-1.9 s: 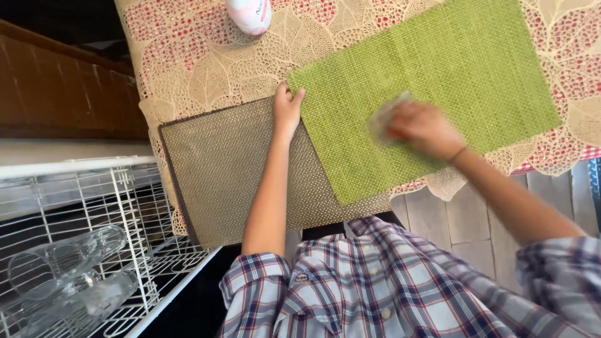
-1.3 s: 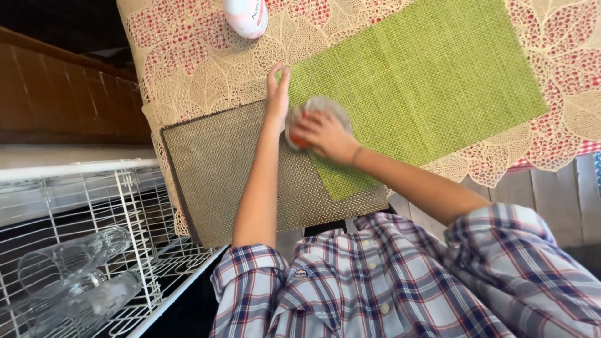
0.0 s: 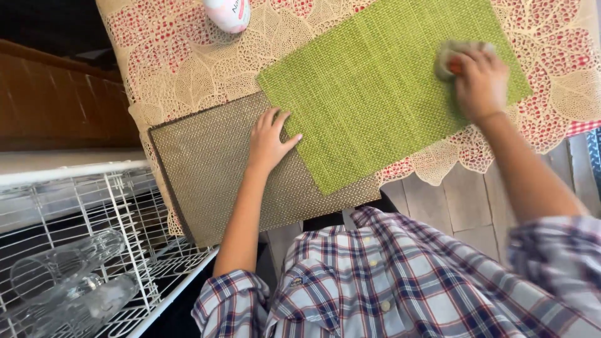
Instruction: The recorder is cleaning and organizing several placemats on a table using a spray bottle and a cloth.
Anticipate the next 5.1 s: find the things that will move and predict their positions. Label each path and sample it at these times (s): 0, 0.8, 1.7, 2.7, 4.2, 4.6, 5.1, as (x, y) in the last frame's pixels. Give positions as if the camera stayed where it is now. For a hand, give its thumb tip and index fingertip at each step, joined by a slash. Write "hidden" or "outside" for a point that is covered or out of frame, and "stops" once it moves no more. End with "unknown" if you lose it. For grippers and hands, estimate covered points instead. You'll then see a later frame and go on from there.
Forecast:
gray and orange cloth: (460, 61) (490, 61) (489, 44) (344, 18) (500, 61) (385, 83) (440, 128)
left hand: (301, 137)/(287, 112) (263, 116)/(280, 106) (266, 111)/(280, 104) (270, 105)/(279, 98) (285, 105)/(292, 98) (289, 101)/(296, 94) (285, 107)/(291, 100)
right hand: (456, 77)/(452, 66) (474, 80)/(467, 78) (481, 58)/(478, 51) (345, 32)/(339, 20) (508, 73)/(506, 56) (384, 100)/(375, 85) (449, 138)/(441, 129)

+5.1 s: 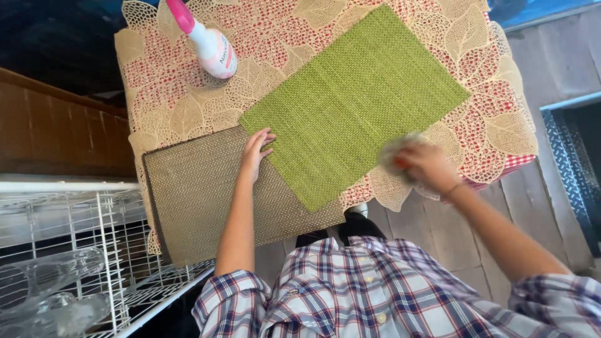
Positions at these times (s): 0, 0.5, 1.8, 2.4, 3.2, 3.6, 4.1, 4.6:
green woven placemat: (352, 108) (352, 108) (346, 106) (382, 22) outside outside outside outside
white spray bottle with pink nozzle: (211, 49) (211, 49) (211, 49) (211, 49) (211, 49) (211, 49) (211, 49) (261, 19)
gray and orange cloth: (404, 158) (493, 113) (502, 92) stops
left hand: (263, 134)/(269, 129) (256, 154)/(252, 147) (256, 137)/(242, 124) (259, 28)/(241, 4) outside outside (211, 96)/(216, 88) (197, 210)/(201, 197)
right hand: (406, 167)/(398, 158) (480, 122)/(497, 107) (445, 63)/(456, 55) outside outside outside (336, 22)/(335, 19) (255, 15)/outside

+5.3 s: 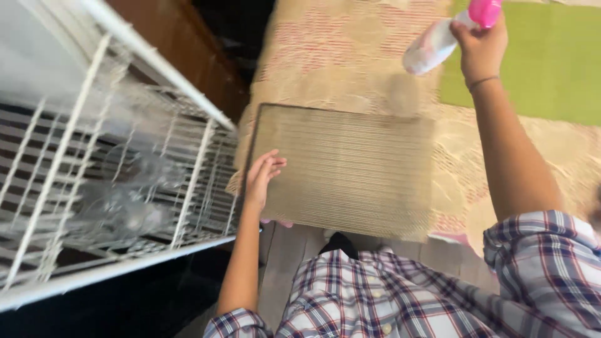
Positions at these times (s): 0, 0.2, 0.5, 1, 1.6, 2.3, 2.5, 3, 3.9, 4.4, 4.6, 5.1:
tan woven placemat: (340, 172) (340, 172) (340, 172) (340, 172) (340, 172) (340, 172) (340, 172) (340, 172) (340, 172) (340, 172) (340, 172) (364, 129)
white spray bottle with pink nozzle: (437, 42) (491, 80) (535, 140) (550, 150) (573, 159) stops
left hand: (268, 159)/(276, 151) (308, 131)/(317, 125) (372, 110)/(382, 106) (410, 104)/(420, 103) (305, 113)/(313, 108) (221, 130)/(229, 125) (216, 122)/(225, 119) (222, 118)/(230, 116) (247, 111)/(255, 109) (280, 142)/(291, 139) (275, 153)/(286, 149) (277, 149)/(282, 145)
right hand: (452, 25)/(471, 10) (502, 66)/(525, 53) (542, 126)/(567, 122) (549, 140)/(582, 131) (503, 102)/(541, 73) (434, 90)/(445, 76) (434, 93)/(444, 78) (434, 94)/(445, 81) (441, 109)/(451, 101) (437, 170)/(441, 165) (435, 176)/(446, 172) (451, 153)/(462, 151)

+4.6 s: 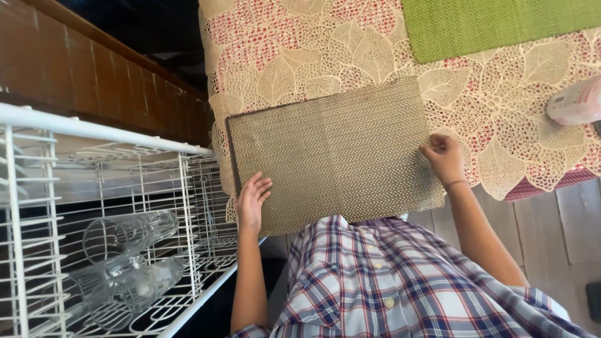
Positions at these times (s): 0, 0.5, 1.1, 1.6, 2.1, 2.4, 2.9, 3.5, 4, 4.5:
tan woven placemat: (333, 155) (335, 147) (336, 53) (319, 34) (310, 24) (308, 24) (309, 26) (311, 33) (303, 30) (311, 33)
left hand: (250, 184)/(260, 173) (250, 178)/(254, 169) (247, 107)/(227, 98) (247, 81)/(226, 68) (243, 72)/(224, 60) (241, 73)/(225, 62) (242, 78)/(225, 63) (246, 76)/(226, 61) (242, 73)/(224, 59) (242, 70)/(218, 55)
right hand: (422, 147)/(432, 138) (433, 123)/(444, 118) (449, 10)/outside outside (396, 5)/outside (394, 2)/outside (393, 1)/outside outside outside outside

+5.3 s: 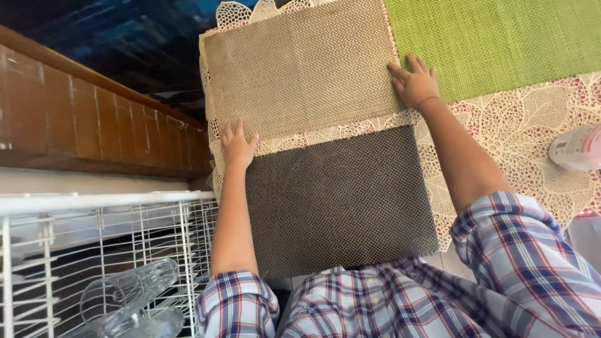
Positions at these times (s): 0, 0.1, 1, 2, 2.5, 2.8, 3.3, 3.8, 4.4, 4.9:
dark brown woven placemat: (333, 200) (333, 200) (333, 200) (333, 200) (350, 178) (353, 174) (374, 174) (428, 153) (431, 180) (442, 190)
left hand: (258, 134)/(238, 117) (256, 133)/(238, 117) (220, 143)/(221, 128) (278, 273)/(277, 256) (274, 227)/(261, 218) (274, 221)/(251, 210) (279, 202)/(271, 195) (331, 188)/(321, 180) (327, 214)/(320, 217) (329, 219)/(321, 223)
right hand: (392, 80)/(388, 65) (393, 81)/(389, 66) (450, 50)/(428, 46) (450, 198)/(441, 193) (437, 166)/(444, 157) (438, 165)/(454, 160) (463, 155)/(478, 150) (518, 138)/(536, 133) (524, 156)/(542, 149) (532, 166)/(551, 159)

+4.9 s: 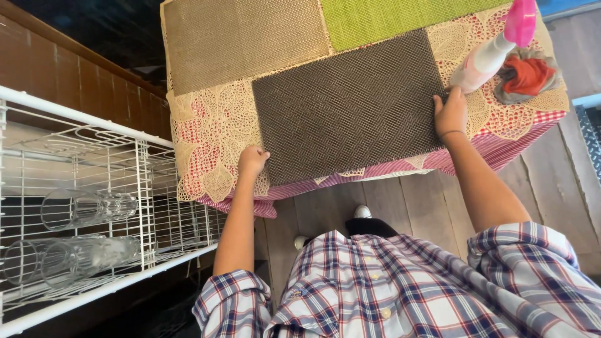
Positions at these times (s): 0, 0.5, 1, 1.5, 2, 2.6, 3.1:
left hand: (269, 153)/(262, 158) (268, 154)/(261, 152) (268, 156)/(260, 153) (271, 152)/(260, 147) (270, 151)/(260, 146) (251, 170)/(244, 165) (230, 198)/(228, 194)
right hand: (434, 96)/(449, 88) (434, 99)/(448, 93) (432, 101)/(446, 93) (433, 101)/(433, 90) (429, 102)/(432, 89) (359, 103)/(358, 92) (302, 132)/(301, 125)

